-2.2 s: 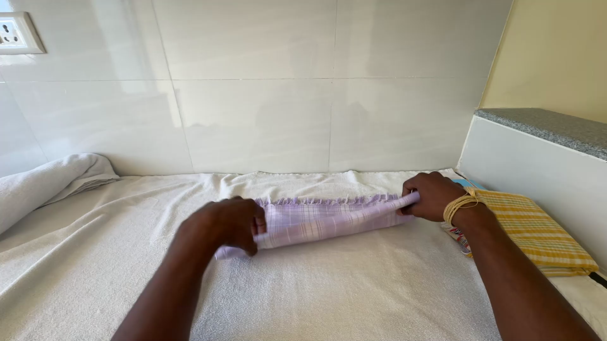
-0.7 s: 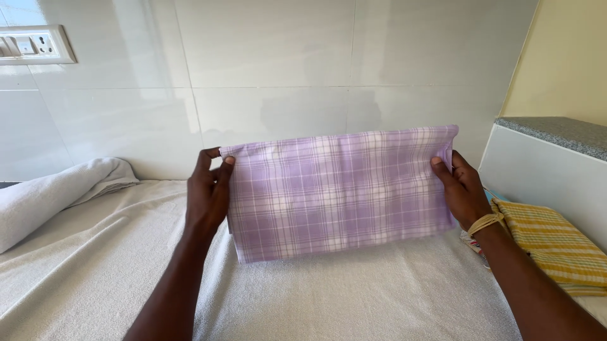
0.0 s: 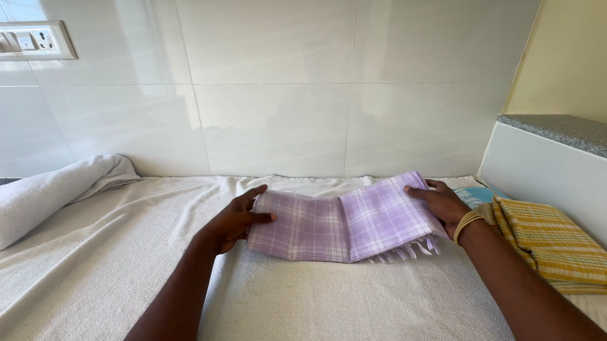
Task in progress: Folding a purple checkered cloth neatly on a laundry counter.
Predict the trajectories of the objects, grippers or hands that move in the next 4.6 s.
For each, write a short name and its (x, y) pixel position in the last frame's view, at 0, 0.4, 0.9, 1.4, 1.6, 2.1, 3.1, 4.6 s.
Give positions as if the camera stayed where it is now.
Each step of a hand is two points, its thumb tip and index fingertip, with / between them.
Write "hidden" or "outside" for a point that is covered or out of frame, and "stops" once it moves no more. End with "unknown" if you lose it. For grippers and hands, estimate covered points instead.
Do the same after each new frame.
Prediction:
left hand: (277, 215)/(265, 188) (265, 218)/(253, 193) (260, 229)/(251, 197) (262, 215)/(256, 190) (328, 233)/(317, 205) (335, 240)/(322, 214) (328, 216)/(314, 194) (357, 254)/(332, 209)
right hand: (407, 188)/(416, 184) (402, 210)/(406, 196) (401, 217)/(407, 197) (409, 223)/(423, 194) (364, 220)/(366, 201) (338, 241)/(333, 216) (379, 191)/(382, 181) (344, 217)/(345, 210)

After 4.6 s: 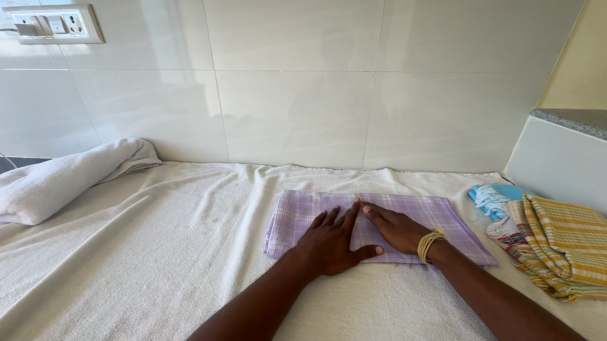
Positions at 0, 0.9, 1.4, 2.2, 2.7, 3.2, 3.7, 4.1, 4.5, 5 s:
left hand: (383, 249)/(355, 202) (322, 211)/(298, 193) (342, 223)/(321, 195) (353, 215)/(327, 195) (357, 215)/(328, 194) (372, 218)/(346, 199) (376, 222)/(349, 197) (380, 226)/(363, 206) (366, 216)/(340, 194) (337, 205)/(312, 191)
right hand: (367, 211)/(367, 205) (398, 211)/(411, 196) (383, 216)/(388, 197) (364, 231)/(361, 208) (375, 223)/(380, 201) (381, 218)/(395, 197) (421, 209)/(443, 197) (393, 211)/(398, 191) (377, 226)/(377, 203) (381, 223)/(384, 201)

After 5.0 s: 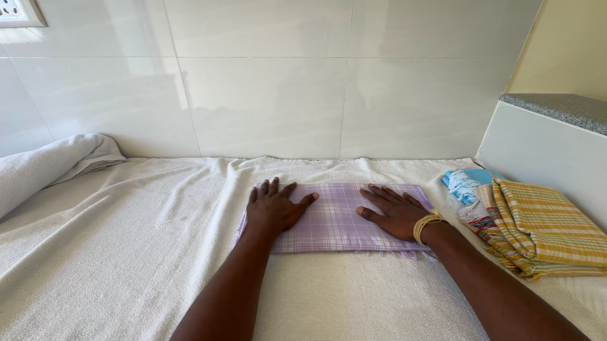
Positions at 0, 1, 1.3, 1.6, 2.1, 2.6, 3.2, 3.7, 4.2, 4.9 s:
purple checkered cloth: (341, 217) (341, 217) (341, 217) (341, 217) (342, 215) (344, 208) (337, 205) (278, 203) (277, 205) (286, 211)
left hand: (317, 196)/(292, 182) (311, 209)/(286, 177) (349, 246)/(336, 191) (342, 247)/(328, 186) (344, 246)/(330, 183) (342, 245)/(315, 207) (329, 207)/(314, 170) (279, 179)/(282, 180) (264, 200)/(245, 168) (268, 202)/(266, 179)
right hand: (360, 212)/(364, 190) (398, 199)/(421, 180) (402, 201)/(434, 211) (401, 201)/(436, 212) (402, 190)/(430, 196) (411, 174)/(417, 147) (393, 132)/(350, 142) (302, 215)/(302, 169) (297, 263)/(291, 211) (298, 262)/(291, 215)

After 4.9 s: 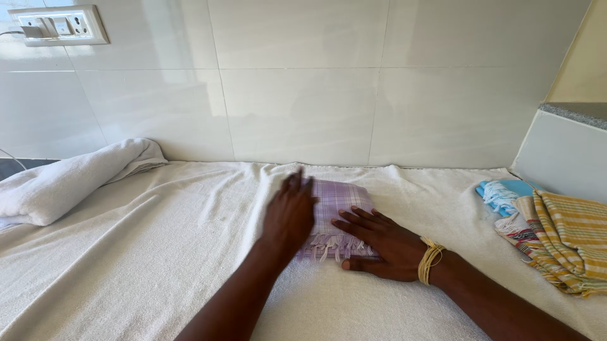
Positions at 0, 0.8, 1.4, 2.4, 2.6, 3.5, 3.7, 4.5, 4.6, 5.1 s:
left hand: (310, 207)/(308, 184) (342, 221)/(332, 198) (321, 221)/(293, 220) (321, 208)/(319, 188) (351, 222)/(334, 194) (355, 234)/(322, 194) (348, 214)/(314, 191) (378, 207)/(361, 202) (377, 199)/(364, 192) (361, 193)/(347, 182)
right hand: (344, 265)/(334, 220) (348, 203)/(346, 206) (355, 199)/(360, 186) (350, 213)/(367, 188) (350, 212)/(367, 189) (343, 201)/(348, 188) (342, 205)/(362, 179) (352, 216)/(352, 195) (349, 216)/(348, 195) (346, 209)/(354, 190)

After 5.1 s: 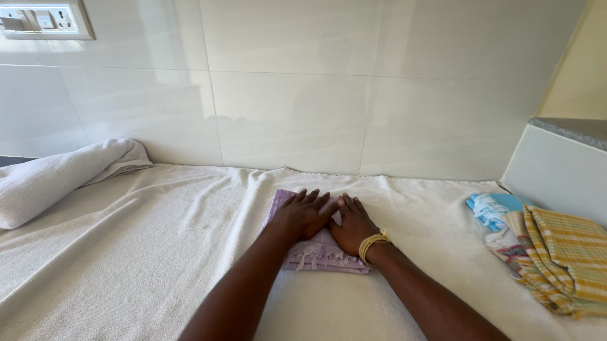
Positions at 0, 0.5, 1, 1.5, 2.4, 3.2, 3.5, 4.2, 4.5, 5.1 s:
purple checkered cloth: (317, 230) (317, 230) (317, 230) (317, 230) (318, 217) (357, 165) (318, 222) (338, 236) (336, 238) (333, 239)
left hand: (341, 204)/(329, 191) (306, 223)/(294, 204) (308, 227)/(300, 207) (301, 224)/(285, 205) (282, 218)/(270, 211) (299, 227)/(287, 213) (291, 233)/(280, 206) (294, 198)/(290, 196) (304, 215)/(305, 204) (307, 205)/(303, 197)
right hand: (327, 220)/(336, 200) (328, 214)/(338, 195) (318, 218)/(322, 198) (355, 204)/(371, 194) (344, 193)/(344, 197) (385, 176)/(371, 117) (354, 249)/(311, 220) (356, 215)/(374, 194) (349, 218)/(360, 193) (358, 205)/(361, 190)

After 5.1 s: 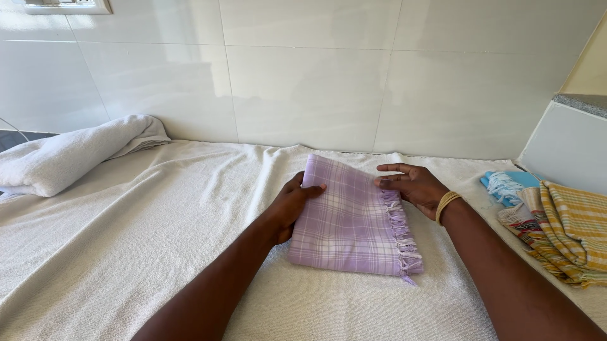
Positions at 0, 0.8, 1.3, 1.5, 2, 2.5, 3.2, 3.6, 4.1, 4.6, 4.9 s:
purple checkered cloth: (351, 218) (355, 198) (358, 206) stops
left hand: (326, 184)/(319, 177) (317, 172)/(290, 149) (333, 205)/(317, 157) (330, 203)/(322, 159) (345, 213)/(331, 185) (344, 215)/(330, 187) (343, 206)/(322, 184) (339, 212)/(325, 177) (327, 179)/(334, 173) (327, 199)/(322, 181) (325, 196)/(306, 182)
right hand: (376, 186)/(377, 171) (383, 161)/(385, 150) (385, 181)/(392, 160) (386, 180)/(387, 163) (333, 193)/(333, 183) (332, 199)/(332, 180) (364, 183)/(371, 168) (340, 203)/(338, 185) (340, 204)/(336, 185) (343, 199)/(348, 180) (344, 199)/(349, 179)

